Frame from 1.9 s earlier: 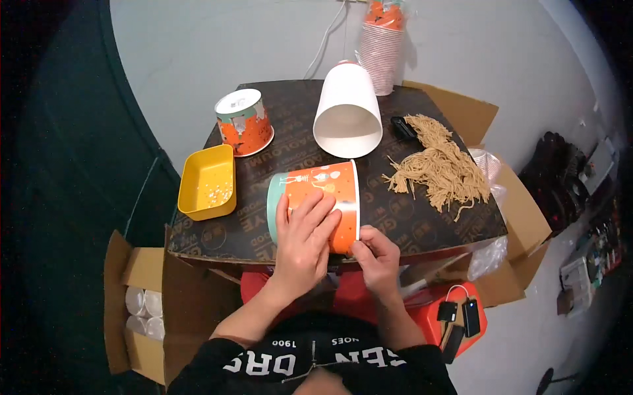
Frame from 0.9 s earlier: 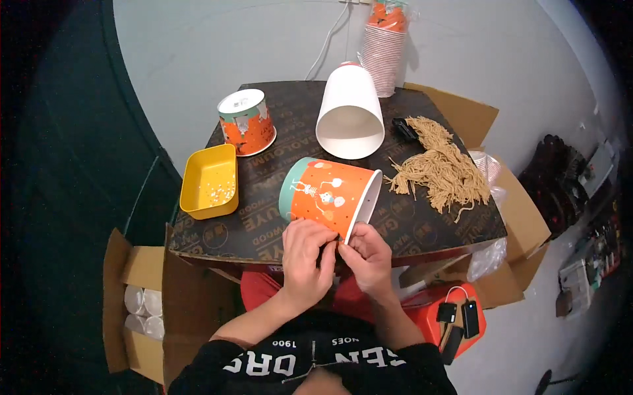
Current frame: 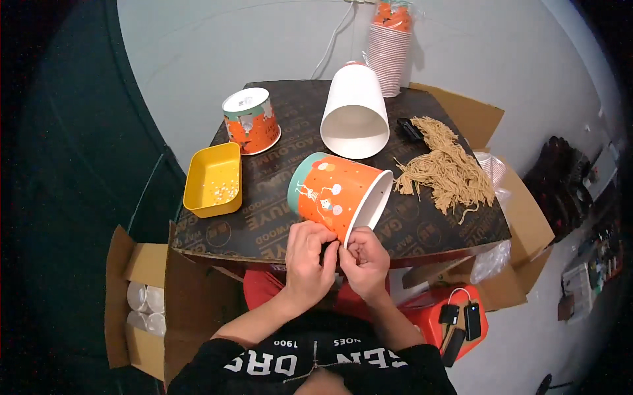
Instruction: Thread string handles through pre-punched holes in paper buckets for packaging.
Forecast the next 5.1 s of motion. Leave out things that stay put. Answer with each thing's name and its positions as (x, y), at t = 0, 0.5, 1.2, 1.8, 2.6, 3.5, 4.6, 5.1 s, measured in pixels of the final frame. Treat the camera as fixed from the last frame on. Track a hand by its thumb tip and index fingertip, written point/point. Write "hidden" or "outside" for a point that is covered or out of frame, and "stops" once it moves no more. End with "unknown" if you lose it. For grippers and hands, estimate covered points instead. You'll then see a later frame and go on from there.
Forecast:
orange and teal printed paper bucket: (340, 196) (339, 197) (330, 185) (315, 196) (300, 201) (309, 197) (318, 189) (317, 185)
left hand: (333, 243)/(331, 235) (328, 243)/(325, 237) (205, 189)/(198, 195) (218, 198)/(215, 193) (301, 246)/(289, 199) (287, 245)/(285, 227) (325, 244)/(302, 242) (316, 207)/(319, 176)
right hand: (337, 249)/(344, 242) (335, 251)/(340, 242) (327, 235)/(332, 231) (408, 174)/(403, 173) (370, 183)/(372, 182) (394, 225)/(395, 221) (358, 241)/(360, 235) (359, 213)/(357, 205)

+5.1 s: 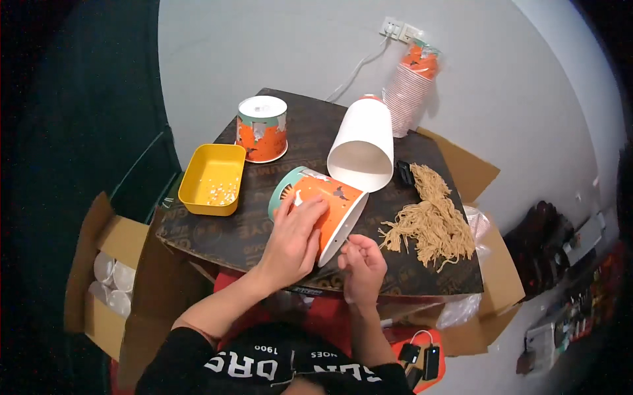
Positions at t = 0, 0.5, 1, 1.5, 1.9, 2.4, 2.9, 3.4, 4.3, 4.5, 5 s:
orange and teal printed paper bucket: (316, 211) (311, 212) (315, 217) (317, 222) (318, 222) (334, 244) (330, 251) (331, 253) (337, 252) (319, 227) (300, 218)
tan string handle: (381, 245) (370, 240) (368, 243) (365, 243) (366, 246) (377, 265) (301, 245) (292, 243) (354, 274) (367, 280) (373, 272)
left hand: (313, 232)/(325, 205) (312, 244)/(302, 232) (315, 254)/(302, 258) (320, 265)/(308, 267) (301, 251)/(293, 255) (287, 248)/(280, 255) (279, 254)/(276, 260) (279, 257)/(275, 262) (288, 262)/(281, 267) (293, 260)/(284, 265) (299, 246)/(304, 234)
right hand: (350, 245)/(349, 238) (340, 243)/(339, 239) (334, 244)/(332, 236) (334, 240)/(323, 235) (327, 243)/(324, 245) (318, 242)/(320, 241) (303, 247)/(308, 247) (301, 249)/(306, 248) (298, 246)/(299, 245) (299, 247)/(296, 247) (321, 241)/(317, 244)

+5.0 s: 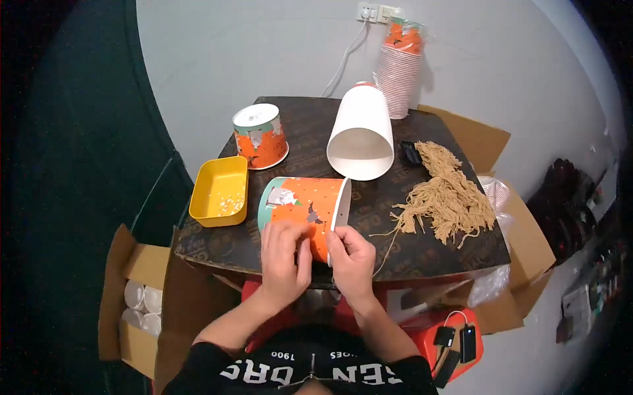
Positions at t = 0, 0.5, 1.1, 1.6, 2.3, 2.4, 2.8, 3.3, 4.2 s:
orange and teal printed paper bucket: (305, 215) (315, 208) (323, 201) (323, 199) (319, 199) (317, 198) (303, 199) (307, 194) (326, 192)
tan string handle: (385, 259) (387, 257) (387, 256) (387, 256) (386, 254) (385, 255) (381, 259) (343, 234) (348, 244)
left hand: (305, 243)/(306, 230) (316, 232)/(318, 221) (321, 234)/(320, 228) (326, 237)/(320, 234) (323, 241)/(313, 241) (327, 238)/(315, 241) (331, 237)/(323, 236) (335, 230)/(337, 221) (345, 236)/(347, 229)
right hand: (327, 234)/(325, 238) (326, 234)/(327, 236) (328, 237)/(332, 236) (331, 238)/(334, 237) (331, 237)/(336, 238) (330, 237)/(333, 238) (328, 237)/(327, 236) (346, 239)/(347, 236) (352, 223)/(350, 224)

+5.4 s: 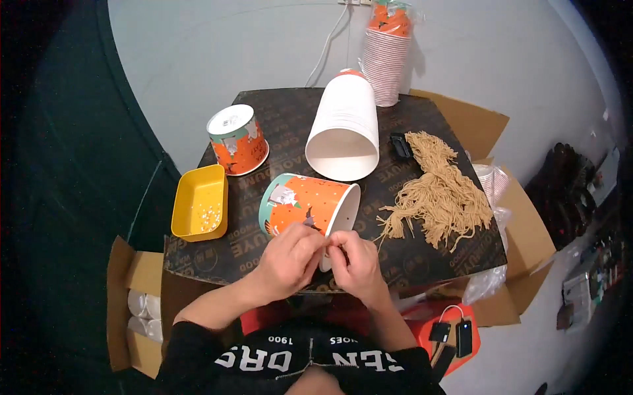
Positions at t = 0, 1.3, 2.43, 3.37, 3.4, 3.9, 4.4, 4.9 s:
orange and teal printed paper bucket: (310, 213) (324, 216) (324, 215) (328, 217) (328, 217) (326, 218) (327, 218) (330, 209)
tan string handle: (327, 251) (335, 252) (345, 248) (340, 243) (340, 242) (338, 244) (337, 244) (333, 254)
left hand: (318, 250)/(323, 243) (322, 249)/(323, 246) (327, 251)/(336, 240) (326, 244)/(330, 235) (326, 244)/(329, 237) stops
right hand: (330, 244)/(332, 241) (337, 243)/(338, 242) (353, 237)/(341, 242) (343, 243)/(347, 242) (343, 242)/(346, 242) (340, 242)/(343, 241) (337, 249)/(337, 246) (342, 242)/(334, 242)

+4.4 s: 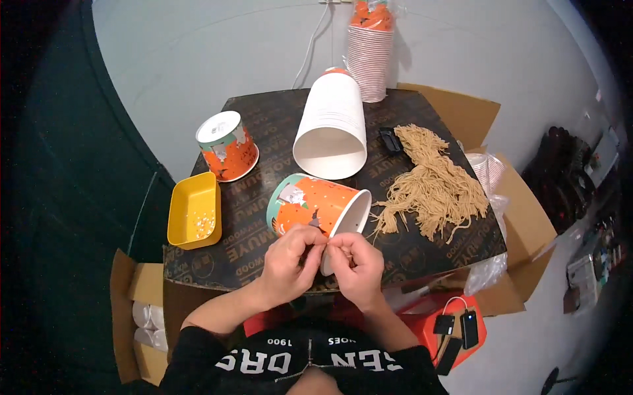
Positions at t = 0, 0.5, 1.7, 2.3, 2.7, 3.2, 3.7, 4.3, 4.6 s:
orange and teal printed paper bucket: (318, 216) (321, 208) (321, 211) (314, 208) (311, 210) (304, 205) (288, 205) stops
tan string handle: (328, 242) (325, 252) (339, 242) (319, 233) (326, 209) (323, 197) (346, 199) (346, 212) (337, 208)
left hand: (320, 245)/(320, 241) (320, 247)/(321, 239) (312, 248)/(310, 248) (265, 227)/(262, 227) (309, 269)/(309, 254) (292, 257)/(297, 255) (288, 243)/(291, 233) (329, 276)/(325, 281) (320, 278)/(319, 281)
right hand: (330, 247)/(329, 244) (334, 239)/(326, 240) (355, 226)/(357, 219) (353, 221)/(360, 217) (344, 224)/(343, 239) (348, 219)/(343, 246) (384, 213)/(379, 228) (365, 230)/(358, 220) (333, 279)/(326, 266)

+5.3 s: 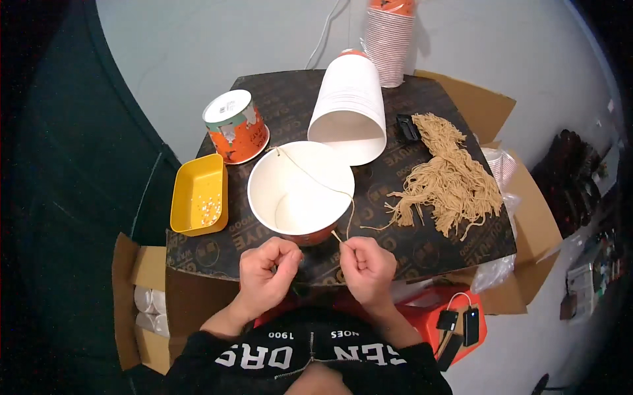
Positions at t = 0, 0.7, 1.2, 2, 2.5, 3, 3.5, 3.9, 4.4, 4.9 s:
orange and teal printed paper bucket: (301, 194) (301, 194) (301, 190) (306, 204) (291, 215) stops
tan string handle: (348, 196) (346, 193) (332, 188) (329, 226) (303, 239) (317, 247) (281, 269) (279, 276) (271, 272) (270, 268)
left hand: (294, 253)/(295, 259) (289, 251)/(291, 256) (313, 220)/(326, 207) (329, 258)/(332, 254) (329, 247)/(327, 250) (331, 249)/(332, 244) (332, 246)/(329, 244) (331, 247)/(328, 248) (328, 242)/(326, 245) (326, 242)/(325, 244)
right hand: (343, 245)/(346, 246) (336, 238)/(341, 239) (331, 226)/(336, 228) (338, 255)/(334, 238) (339, 247)/(342, 239) (352, 264)/(349, 253) (328, 299)/(322, 289) (340, 243)/(336, 233) (342, 243)/(340, 237) (334, 248)/(338, 245)

